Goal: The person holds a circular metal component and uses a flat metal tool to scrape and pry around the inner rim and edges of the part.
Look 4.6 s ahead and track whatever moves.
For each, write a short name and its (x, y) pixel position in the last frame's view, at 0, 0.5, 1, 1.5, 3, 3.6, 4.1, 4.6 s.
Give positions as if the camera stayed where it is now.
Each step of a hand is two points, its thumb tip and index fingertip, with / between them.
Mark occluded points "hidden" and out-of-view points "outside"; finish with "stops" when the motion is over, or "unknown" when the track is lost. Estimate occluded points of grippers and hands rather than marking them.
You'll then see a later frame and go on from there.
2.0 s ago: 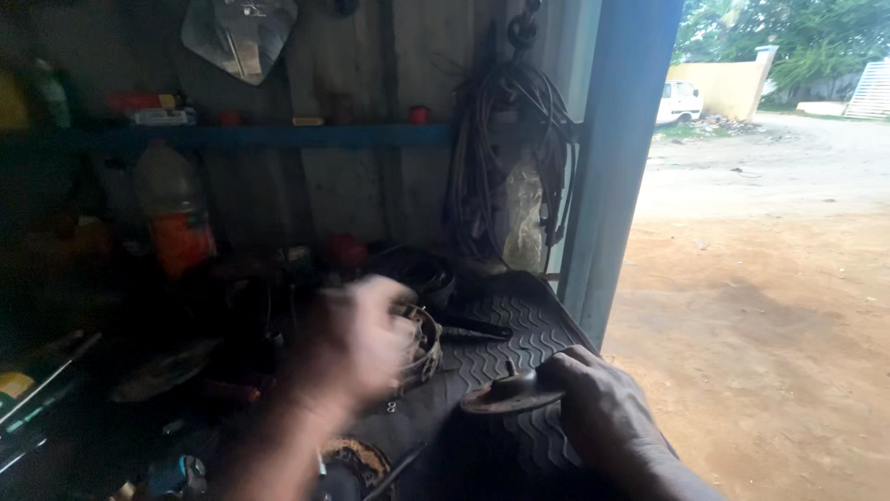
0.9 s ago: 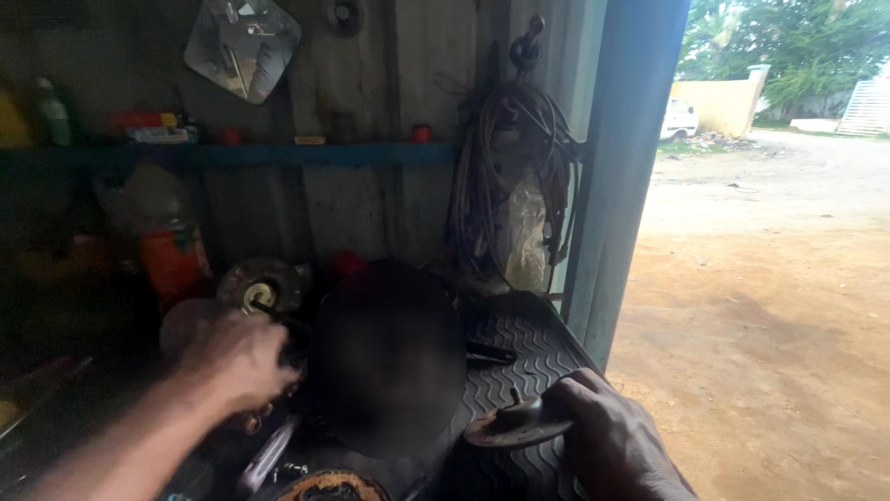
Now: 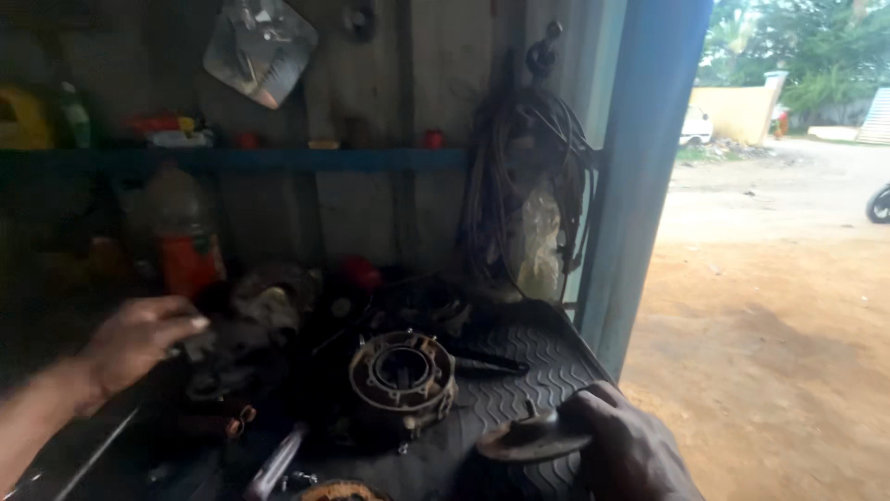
round metal plate with hub: (533, 437) (532, 430) (531, 433) (523, 494) outside outside (556, 489) (531, 463)
grey cast metal housing cover: (236, 355) (215, 324) (237, 347) (266, 378) stops
thin screwdriver: outside outside outside (391, 478) (564, 441) (618, 379) (554, 441) (542, 424)
left hand: (211, 322)/(206, 335) (170, 302)/(178, 315) (333, 404)/(321, 399) (403, 482)/(377, 470) (528, 455)/(511, 434) (536, 451)/(518, 412) (544, 496)/(508, 456) (528, 471)/(494, 439)
right hand: (585, 438)/(562, 406) (588, 432)/(564, 401) (589, 423)/(556, 404) (590, 467)/(553, 434) (571, 437)/(578, 434) (620, 399)/(610, 394) (571, 430)/(577, 431) (562, 428)/(567, 425)

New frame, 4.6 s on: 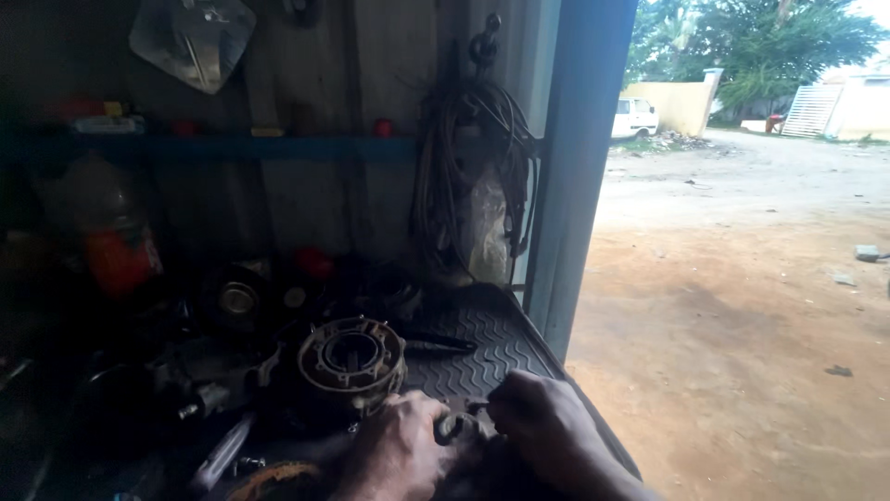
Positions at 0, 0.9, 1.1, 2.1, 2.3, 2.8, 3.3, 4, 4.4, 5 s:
round metal plate with hub: (463, 438) (466, 446) (469, 448) (486, 461) (474, 496) stops
flat hacksaw blade: (437, 341) (437, 341) (433, 348) (647, 445) (720, 479) (660, 473) stops
thin screwdriver: (481, 406) (376, 452) (350, 463) stops
left hand: (470, 452)/(440, 426) (493, 445)/(477, 424) (503, 446)/(491, 426) (507, 471)/(485, 444) (483, 427)/(474, 405) (279, 374)/(293, 353) (271, 386)/(300, 358) (256, 400)/(271, 397) (269, 395)/(271, 396) (274, 365)/(259, 354)
right hand: (500, 409)/(505, 406) (413, 337)/(405, 323) (447, 358)/(453, 357) (544, 344)/(519, 324) (544, 449)/(501, 420) (500, 424)/(503, 406) (503, 426)/(511, 417) (501, 432)/(511, 416) (507, 432)/(516, 417) (509, 433)/(522, 418)

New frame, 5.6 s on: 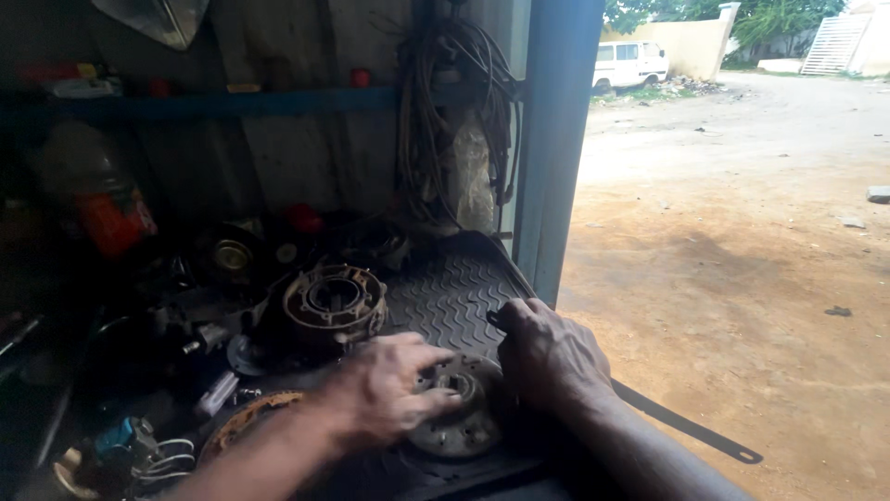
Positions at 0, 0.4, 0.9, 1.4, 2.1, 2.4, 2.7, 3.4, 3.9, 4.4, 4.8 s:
round metal plate with hub: (456, 405) (468, 380) (453, 349) (456, 355) (458, 341) (450, 336) (441, 340) (442, 334) (429, 334) stops
flat hacksaw blade: (630, 397) (631, 399) (637, 403) (668, 438) (627, 398) (625, 420) (610, 408) (599, 388) (578, 382) (584, 386) (577, 373)
left hand: (448, 398)/(446, 364) (460, 350)/(456, 353) (411, 277)/(460, 310) (422, 307)/(443, 304) (417, 291)/(446, 302) (413, 294)/(444, 297) (410, 304)/(448, 297) (399, 304)/(452, 300) (403, 305)/(457, 298) (407, 310)/(455, 299) (399, 309)/(448, 302)
right hand: (507, 338)/(503, 320) (516, 319)/(514, 314) (510, 330)/(502, 321) (541, 340)/(518, 303) (481, 390)/(476, 382) (473, 389)/(472, 383) (462, 372)/(460, 355) (457, 319)/(460, 299) (448, 325)/(443, 313) stops

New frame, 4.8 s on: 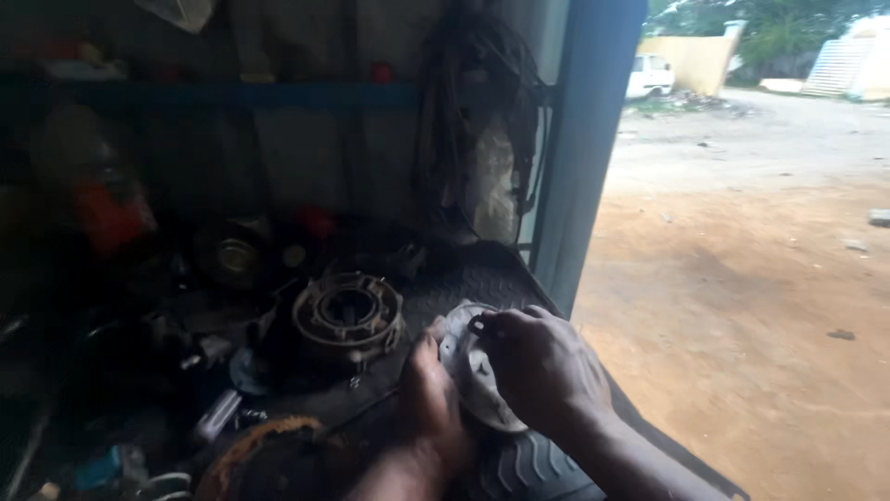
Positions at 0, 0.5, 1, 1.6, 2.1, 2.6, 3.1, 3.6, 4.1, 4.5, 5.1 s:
round metal plate with hub: (477, 366) (495, 372) (485, 377) (482, 370) (493, 373) (489, 384) (489, 368) (488, 378) (490, 381) (492, 369) (493, 371)
flat hacksaw blade: (629, 415) (628, 403) (632, 407) (637, 413) (650, 419) (662, 447) (627, 437) (651, 418) (674, 383) (679, 351) (645, 386)
left hand: (430, 330)/(481, 325) (445, 333)/(499, 322) (441, 329)/(495, 324) (448, 326)/(501, 338) (445, 312)/(496, 329) (441, 311)/(493, 327) (450, 316)/(492, 327) (448, 322)/(491, 329) (450, 314)/(488, 321) (451, 310)/(485, 307) (455, 305)/(496, 310)
right hand: (491, 350)/(480, 331) (496, 327)/(509, 324) (481, 338)/(479, 330) (475, 363)/(466, 343) (475, 405)/(462, 383) (495, 385)/(488, 365) (467, 417)/(451, 400) (487, 447)/(477, 437) (547, 426)/(494, 439) (555, 421)/(503, 430) (514, 434)/(493, 435)

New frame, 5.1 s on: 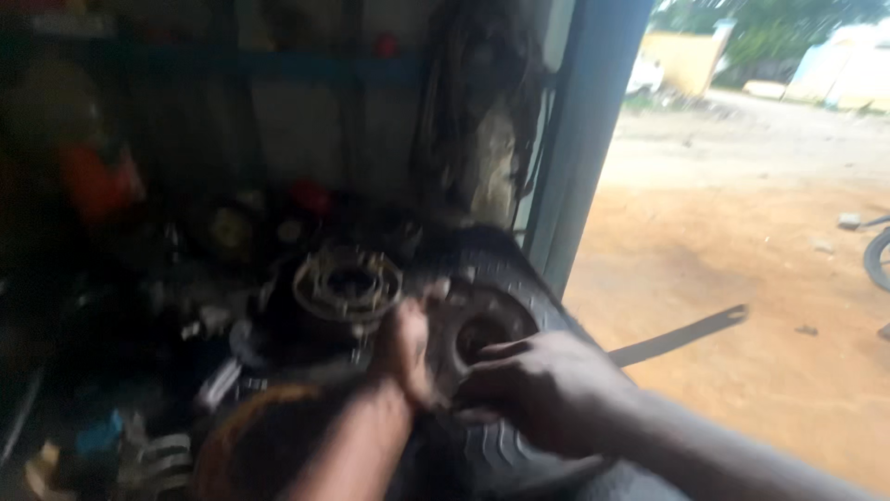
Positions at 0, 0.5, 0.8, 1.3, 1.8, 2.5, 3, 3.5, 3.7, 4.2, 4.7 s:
flat hacksaw blade: (626, 356) (626, 348) (676, 392) (673, 349) (662, 385) (648, 427) (637, 418) (646, 435) (637, 428) (636, 418) (604, 404)
left hand: (446, 281)/(485, 285) (441, 274)/(480, 277) (429, 282)/(470, 282) (443, 298)/(489, 306) (435, 305)/(483, 313) (424, 302)/(468, 301) (430, 301)/(473, 299) (431, 298)/(473, 299) (430, 301)/(473, 301) (419, 300)/(460, 297) (397, 289)/(470, 298)
right hand: (501, 402)/(481, 403) (501, 393)/(479, 401) (532, 396)/(503, 388) (547, 392)/(511, 393) (506, 407)/(484, 399) (485, 399)/(458, 374) (484, 389)/(461, 362) (488, 402)/(468, 382) (496, 396)/(472, 372) (484, 398)/(460, 364) (461, 359)/(446, 337)

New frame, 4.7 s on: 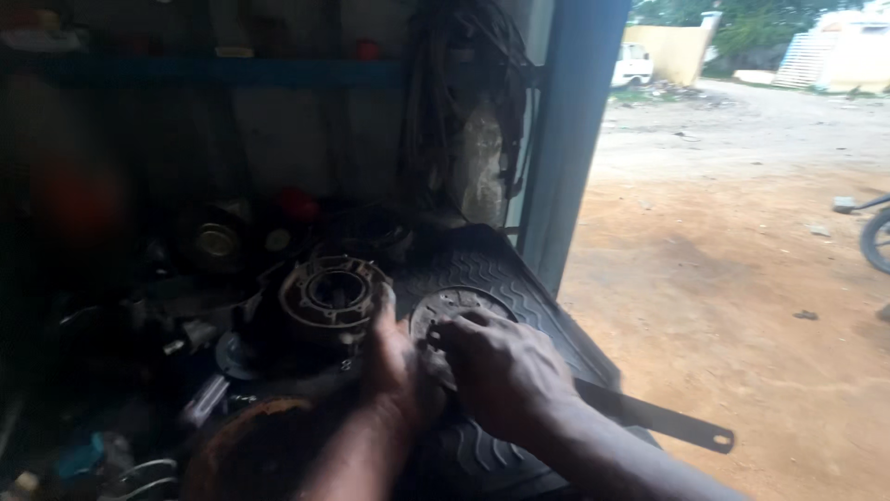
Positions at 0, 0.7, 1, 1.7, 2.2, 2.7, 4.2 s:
round metal plate with hub: (459, 331) (457, 336) (454, 332) (455, 332) (458, 329) (460, 328) (485, 313)
flat hacksaw blade: (595, 397) (628, 398) (619, 293) (617, 227) (660, 282) (590, 340) (633, 328)
left hand: (382, 288)/(458, 294) (406, 298)/(447, 295) (407, 294)/(448, 290) (426, 302)/(446, 301) (469, 348)/(463, 337) (450, 336)/(453, 336) (482, 337)/(482, 291)
right hand: (449, 358)/(433, 336) (486, 326)/(476, 293) (580, 222)/(580, 203) (559, 259)/(561, 260) (521, 308)/(517, 306) (502, 320)/(498, 313) (519, 347)/(522, 348)

